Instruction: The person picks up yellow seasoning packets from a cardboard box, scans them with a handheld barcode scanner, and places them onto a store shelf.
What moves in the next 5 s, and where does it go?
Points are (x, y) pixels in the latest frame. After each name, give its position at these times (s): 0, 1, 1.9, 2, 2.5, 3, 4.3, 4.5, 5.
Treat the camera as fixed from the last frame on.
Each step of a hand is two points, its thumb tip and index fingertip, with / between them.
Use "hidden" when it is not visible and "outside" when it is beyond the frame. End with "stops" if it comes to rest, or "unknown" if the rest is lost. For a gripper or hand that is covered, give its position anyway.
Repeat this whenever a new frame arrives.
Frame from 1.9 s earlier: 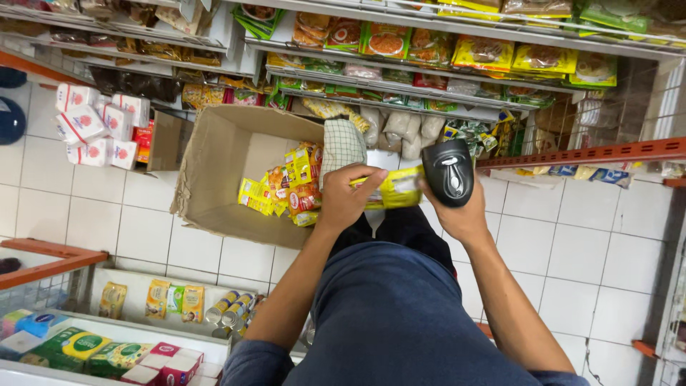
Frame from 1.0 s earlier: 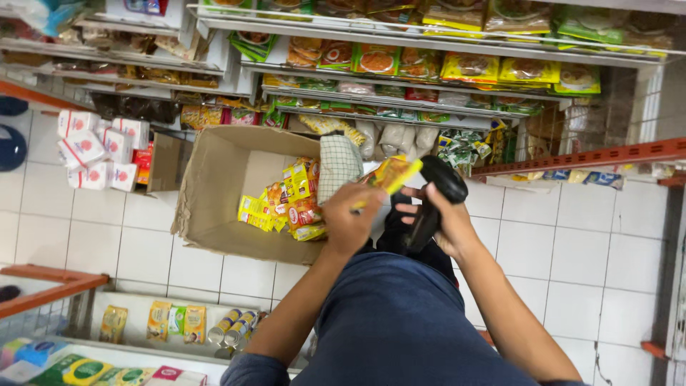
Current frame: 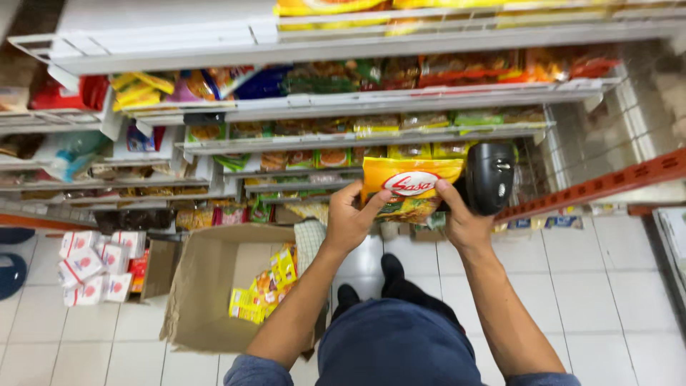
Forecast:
black handheld barcode scanner: (489, 178) (532, 53) (498, 9) (494, 15) (394, 140) (306, 244) (302, 260) (299, 262) (309, 233)
yellow Sasa packet with green label: (409, 188) outside outside outside hidden hidden hidden hidden hidden
small orange-yellow Sasa packet: hidden hidden hidden hidden hidden hidden hidden (302, 276) (294, 260)
white checkered cloth: (310, 241) (310, 241) (310, 241) (310, 241) (310, 241) (310, 241) (310, 241) (310, 241) (238, 259)
left hand: (387, 195)/(387, 185) (390, 25)/outside outside outside (348, 156)/(349, 150) (292, 289)/(286, 289) (310, 287)/(302, 289) (306, 280)/(295, 283) (289, 274)/(286, 265)
right hand: (440, 184)/(454, 163) (476, 65)/(502, 23) (459, 30)/outside (456, 34)/outside (366, 153)/(367, 136) (301, 259)/(303, 257) (297, 273)/(301, 273) (294, 275)/(297, 273) (304, 249)/(307, 236)

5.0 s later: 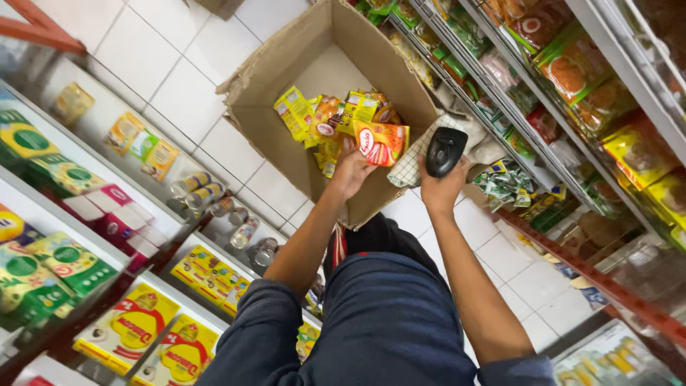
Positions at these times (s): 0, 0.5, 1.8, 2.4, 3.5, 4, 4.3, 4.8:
black handheld barcode scanner: (445, 151) (483, 205) (616, 258) (542, 221) (558, 231) (574, 267) (544, 277) (554, 278)
small orange-yellow Sasa packet: (381, 143) (435, 159) (542, 220) (454, 206) (518, 205) (534, 201) (560, 202) (559, 202)
white checkered cloth: (413, 163) (460, 185) (537, 245) (474, 215) (443, 159) (438, 150) stops
left hand: (365, 154)/(366, 138) (430, 181)/(439, 150) (562, 216)/(565, 210) (451, 188)/(459, 181) (500, 214)/(487, 173) (521, 213)/(528, 204) (541, 208)/(551, 206) (541, 212)/(549, 208)
right hand: (420, 160)/(439, 152) (458, 204)/(473, 195) (574, 260)/(594, 245) (503, 227)/(514, 223) (517, 230)/(530, 222) (547, 270)/(544, 264) (524, 289)/(520, 288) (532, 286)/(531, 281)

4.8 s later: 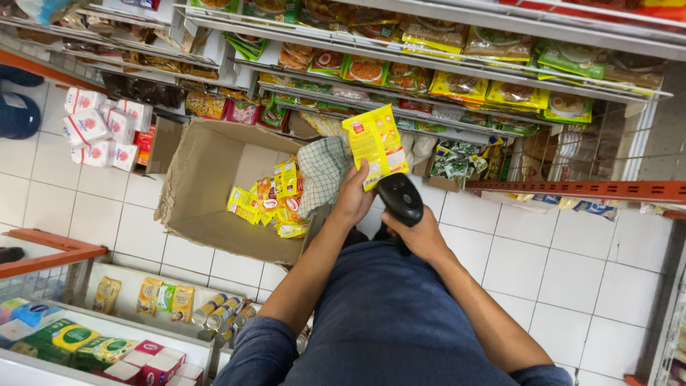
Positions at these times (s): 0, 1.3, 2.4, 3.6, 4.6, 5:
black handheld barcode scanner: (400, 199) (453, 136) outside outside (267, 149) (283, 177)
small orange-yellow Sasa packet: (375, 146) (386, 116) outside outside hidden hidden
left hand: (365, 161)/(379, 154) (378, 157)/(367, 123) outside outside (256, 189)/(259, 187) (285, 192)/(287, 190)
right hand: (384, 216)/(389, 213) (412, 153)/(426, 131) outside outside (262, 168)/(265, 164) (276, 188)/(282, 186)

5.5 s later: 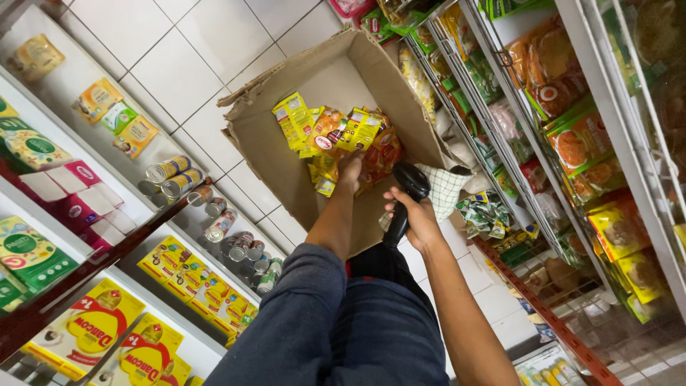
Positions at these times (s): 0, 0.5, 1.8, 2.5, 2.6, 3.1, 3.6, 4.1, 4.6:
black handheld barcode scanner: (409, 184) (415, 187) (584, 338) (626, 348) (623, 339) (627, 313) (568, 315) (600, 301) (662, 323)
yellow Sasa packet with red label: hidden (352, 148) (540, 333) (555, 316) (552, 311) (551, 296) (535, 259) (585, 313) (593, 300)
left hand: (363, 150)/(363, 148) (367, 150)/(368, 144) (553, 348)/(545, 313) (572, 309)/(564, 295) (571, 306)/(562, 295) (564, 288)/(554, 279) (547, 262)/(541, 248) (580, 325)/(594, 315) (572, 312)/(578, 269)
right hand: (394, 192)/(395, 185) (400, 192)/(399, 189) (548, 343)/(565, 321) (590, 333)/(600, 330) (586, 326)/(598, 322) (592, 306)/(597, 300) (542, 324)/(547, 315) (597, 304)/(577, 284) (606, 318)/(624, 307)

